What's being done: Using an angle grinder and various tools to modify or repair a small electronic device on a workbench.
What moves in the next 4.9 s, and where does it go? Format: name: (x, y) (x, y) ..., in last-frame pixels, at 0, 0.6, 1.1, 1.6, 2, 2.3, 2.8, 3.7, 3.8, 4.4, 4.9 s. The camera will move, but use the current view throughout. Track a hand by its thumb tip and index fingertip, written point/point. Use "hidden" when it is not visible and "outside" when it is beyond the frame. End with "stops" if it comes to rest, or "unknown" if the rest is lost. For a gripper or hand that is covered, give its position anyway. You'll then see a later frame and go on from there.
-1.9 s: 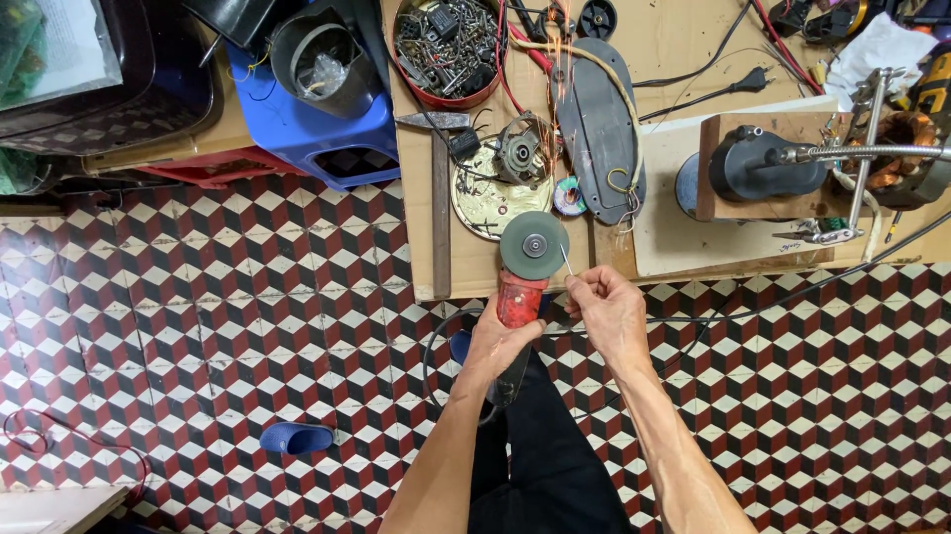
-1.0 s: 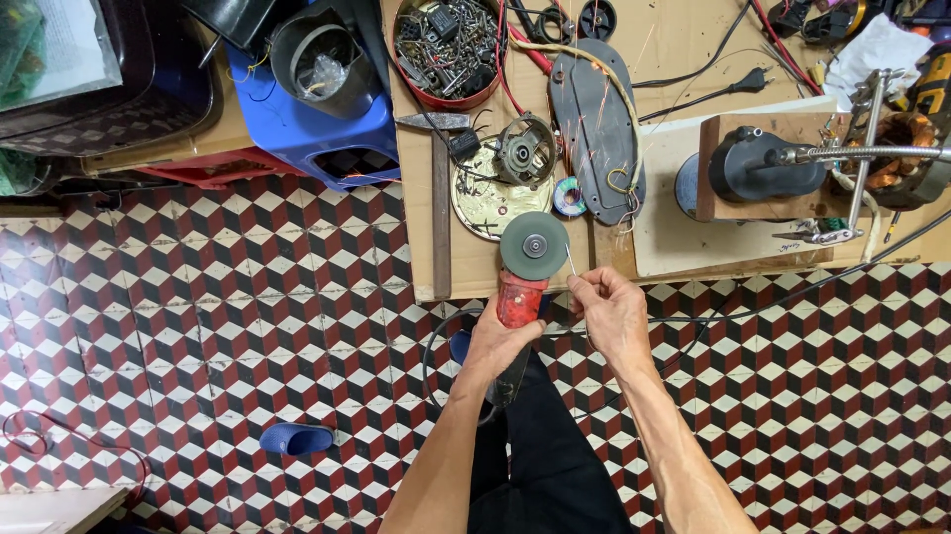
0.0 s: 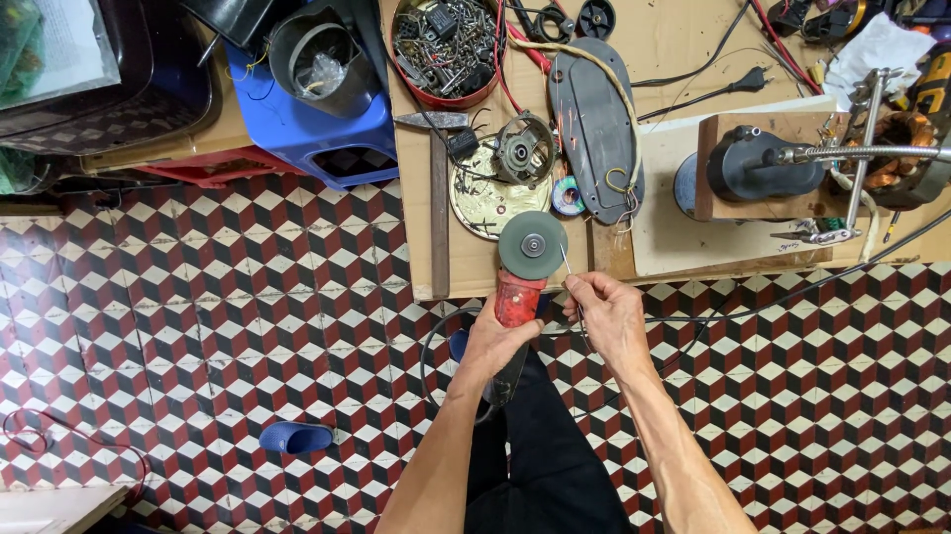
right hand: (571, 280)/(563, 291) (573, 280)/(562, 290) (581, 283)/(564, 289) (586, 284)/(583, 285) (570, 279)/(565, 282) stops

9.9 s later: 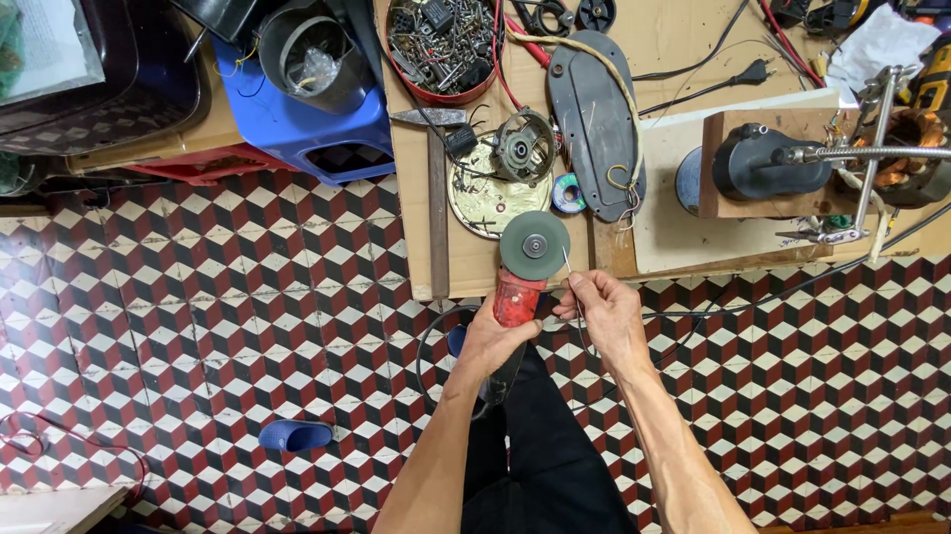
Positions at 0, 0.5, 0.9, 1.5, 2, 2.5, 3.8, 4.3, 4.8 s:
right hand: (577, 277)/(565, 287) (576, 276)/(566, 285) (576, 276)/(567, 285) (574, 277)/(569, 285) (573, 278)/(570, 285) (572, 278)/(572, 287) (568, 281)/(576, 288) (569, 282)/(576, 288) (590, 288)/(585, 290)

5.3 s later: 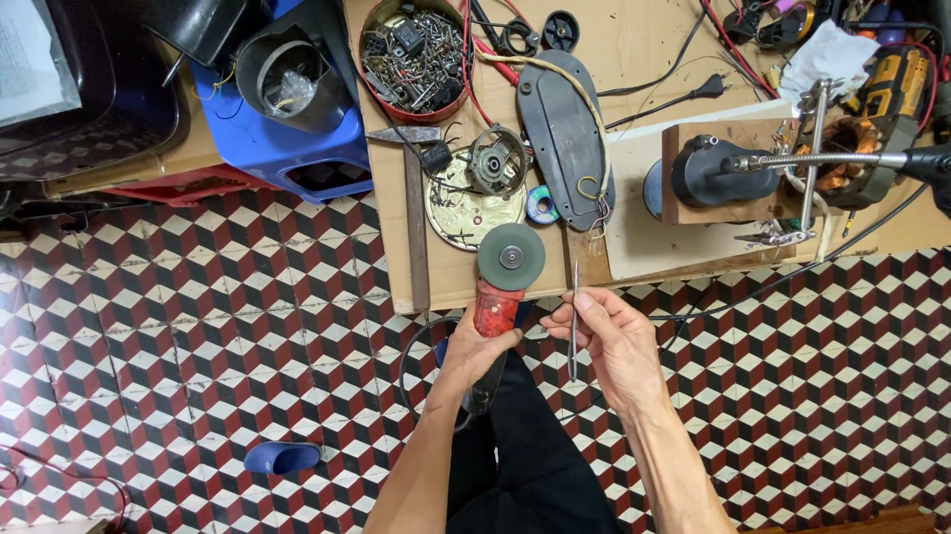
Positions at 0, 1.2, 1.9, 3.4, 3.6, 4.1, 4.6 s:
thin metal rod with looped end: (574, 320) (562, 316) stops
right hand: (586, 298)/(567, 298) (557, 290)/(551, 293) (552, 289)/(541, 297) (554, 285)/(545, 297) stops

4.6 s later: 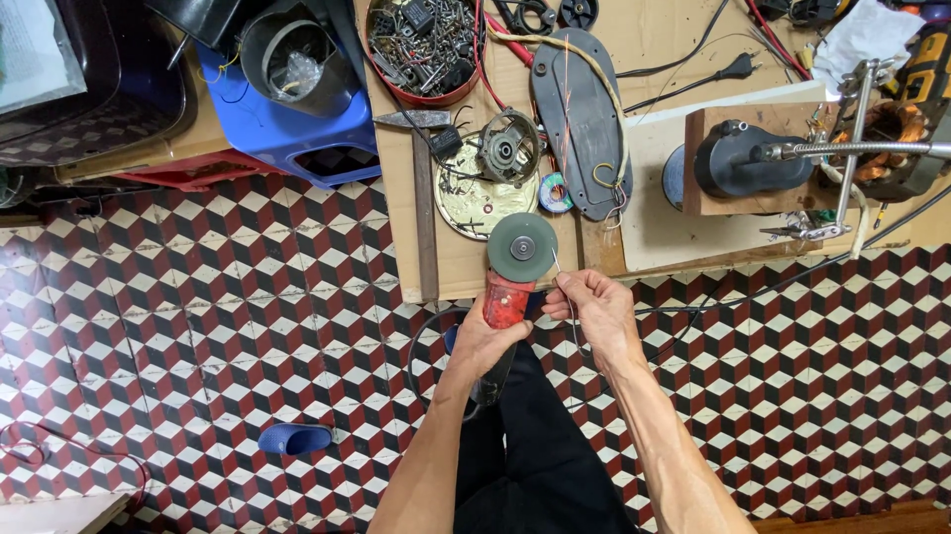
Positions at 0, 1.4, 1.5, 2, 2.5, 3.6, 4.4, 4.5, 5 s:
thin metal rod with looped end: (569, 303) (568, 303) (568, 302) (565, 303) (569, 301) (614, 333) (663, 395) (662, 395) (604, 410)
left hand: (529, 326)/(509, 296) (528, 326)/(509, 297) (528, 326)/(509, 296) (528, 325)/(509, 295) (528, 327)/(509, 297) (531, 321)/(512, 289) (527, 322)/(509, 292) (526, 324)/(507, 294) (546, 300)/(531, 285)
right hand: (564, 275)/(558, 286) (561, 276)/(557, 284) (560, 276)/(557, 284) (558, 276)/(559, 283) (557, 277)/(563, 283) (620, 306)/(613, 309) (698, 364)/(665, 357) (689, 363)/(656, 356) (573, 405)/(578, 381)

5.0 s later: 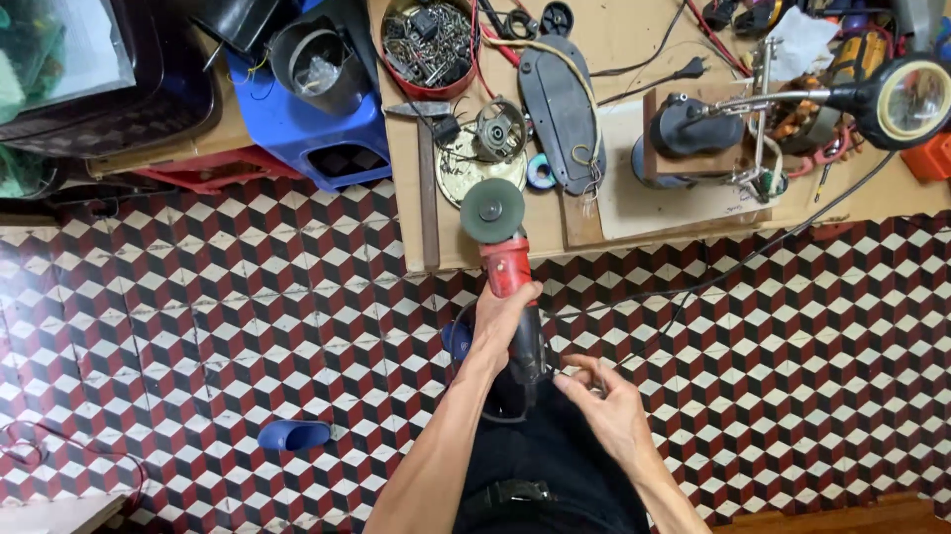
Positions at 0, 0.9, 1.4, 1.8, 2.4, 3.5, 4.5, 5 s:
red and black angle grinder: (510, 282) (537, 333) (583, 387) (691, 452) outside outside hidden hidden
thin metal rod with looped end: (591, 386) hidden hidden (743, 447) (794, 493) outside hidden hidden
left hand: (537, 288)/(524, 280) (557, 316)/(554, 326) (604, 372)/(596, 374) (727, 458)/(699, 438) outside outside unknown
right hand: (564, 380)/(568, 364) (614, 448)/(609, 405) (700, 501)/(670, 442) (736, 437)/(700, 449) (794, 457)/(777, 470) outside outside outside

